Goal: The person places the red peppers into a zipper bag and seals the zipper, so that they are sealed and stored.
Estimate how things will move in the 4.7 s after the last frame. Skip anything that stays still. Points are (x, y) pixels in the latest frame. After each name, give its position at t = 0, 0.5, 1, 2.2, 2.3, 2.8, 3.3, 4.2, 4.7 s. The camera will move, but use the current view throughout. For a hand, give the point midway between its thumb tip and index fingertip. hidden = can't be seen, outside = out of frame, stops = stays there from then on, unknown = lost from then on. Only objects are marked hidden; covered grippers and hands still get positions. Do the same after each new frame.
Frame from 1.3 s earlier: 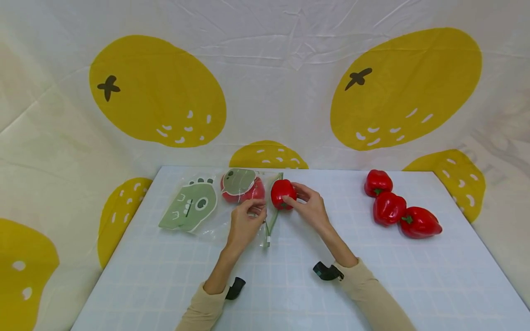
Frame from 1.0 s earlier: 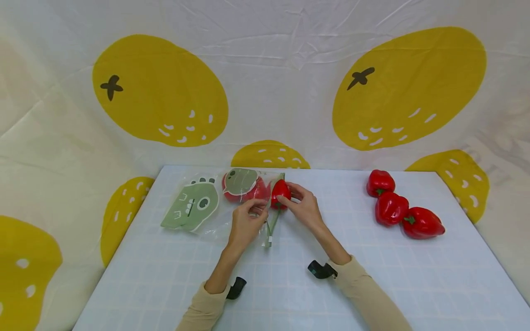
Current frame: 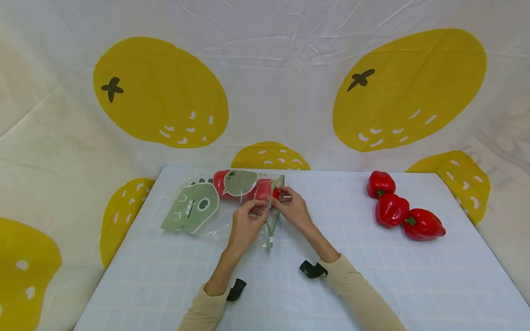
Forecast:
red bell pepper: (233, 185) (226, 184) (221, 183) (214, 184) stops
red bell pepper: (265, 192) (258, 191) (252, 190) (248, 191) stops
right hand: (273, 195) (270, 195) (265, 194) (270, 197) (271, 197) (281, 196) (295, 197) (330, 198) (352, 197)

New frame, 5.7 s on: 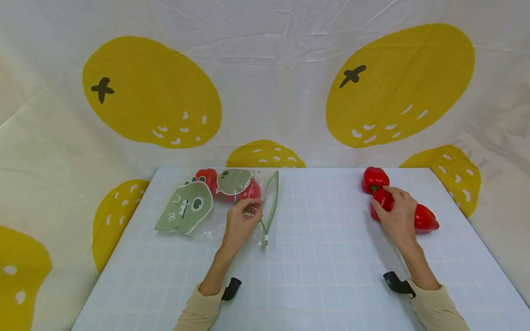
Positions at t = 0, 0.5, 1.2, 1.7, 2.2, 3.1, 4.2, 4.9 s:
red bell pepper: (386, 205) (384, 204) (380, 208) (364, 205) (347, 199) (319, 191) (284, 192) (272, 199)
right hand: (382, 196) (384, 200) (377, 204) (367, 199) (353, 192) (326, 186) (291, 186) (275, 193)

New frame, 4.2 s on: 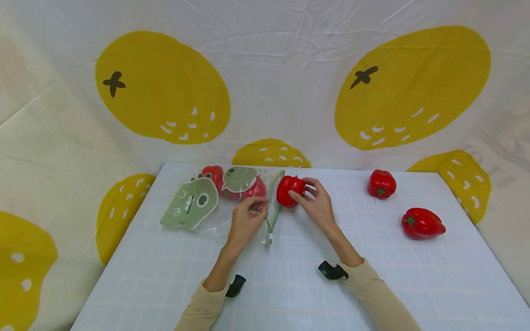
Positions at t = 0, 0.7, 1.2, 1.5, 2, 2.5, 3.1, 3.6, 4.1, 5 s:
red bell pepper: (214, 179) (214, 179) (210, 179) (207, 179) (204, 179) stops
red bell pepper: (248, 188) (246, 188) (241, 189) (238, 190) (234, 193) (230, 195) (226, 197) stops
red bell pepper: (291, 191) (278, 198) (272, 201) (269, 201) (261, 200) (256, 198) (250, 195) stops
right hand: (297, 186) (281, 193) (275, 195) (272, 195) (271, 195) (268, 194) (265, 196) (261, 194) (267, 196) (292, 195)

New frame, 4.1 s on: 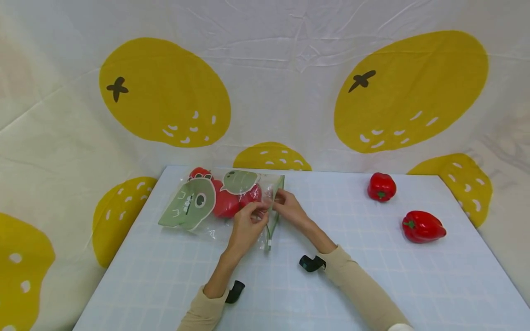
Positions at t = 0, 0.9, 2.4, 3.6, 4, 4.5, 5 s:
right hand: (267, 199) (291, 198) (351, 178) (380, 177) (381, 181) (386, 186) (381, 187)

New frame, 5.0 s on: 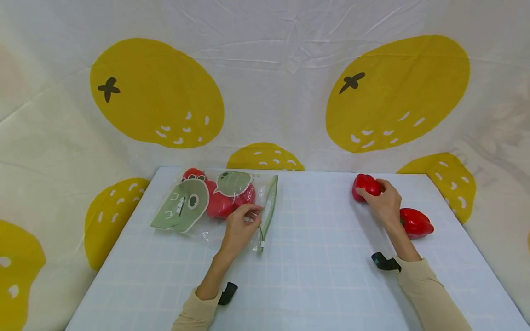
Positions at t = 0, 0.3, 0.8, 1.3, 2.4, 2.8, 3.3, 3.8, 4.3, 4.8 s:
red bell pepper: (242, 195) (242, 195) (242, 195) (242, 195) (242, 195) (242, 195) (242, 195) (240, 193) (235, 192) (230, 191)
red bell pepper: (366, 188) (361, 187) (350, 185) (331, 186) (288, 195) (277, 200) (270, 207) (265, 210) (258, 208) (251, 204)
right hand: (372, 186) (367, 184) (355, 182) (336, 183) (291, 194) (279, 198) (272, 204) (266, 205) (264, 203) (260, 204)

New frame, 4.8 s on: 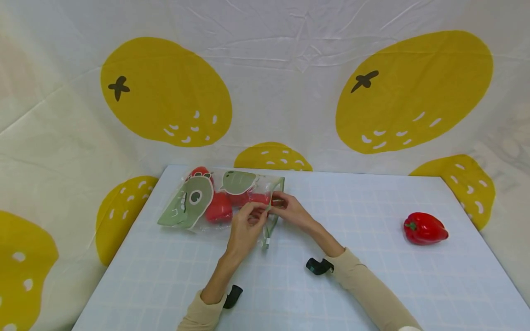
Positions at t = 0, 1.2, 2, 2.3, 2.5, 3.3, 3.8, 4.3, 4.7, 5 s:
red bell pepper: (258, 205) (246, 201) stops
right hand: (267, 204) (257, 197) (265, 199) (271, 201) (274, 199) (301, 199) (321, 199) (341, 199) (359, 199) (374, 200)

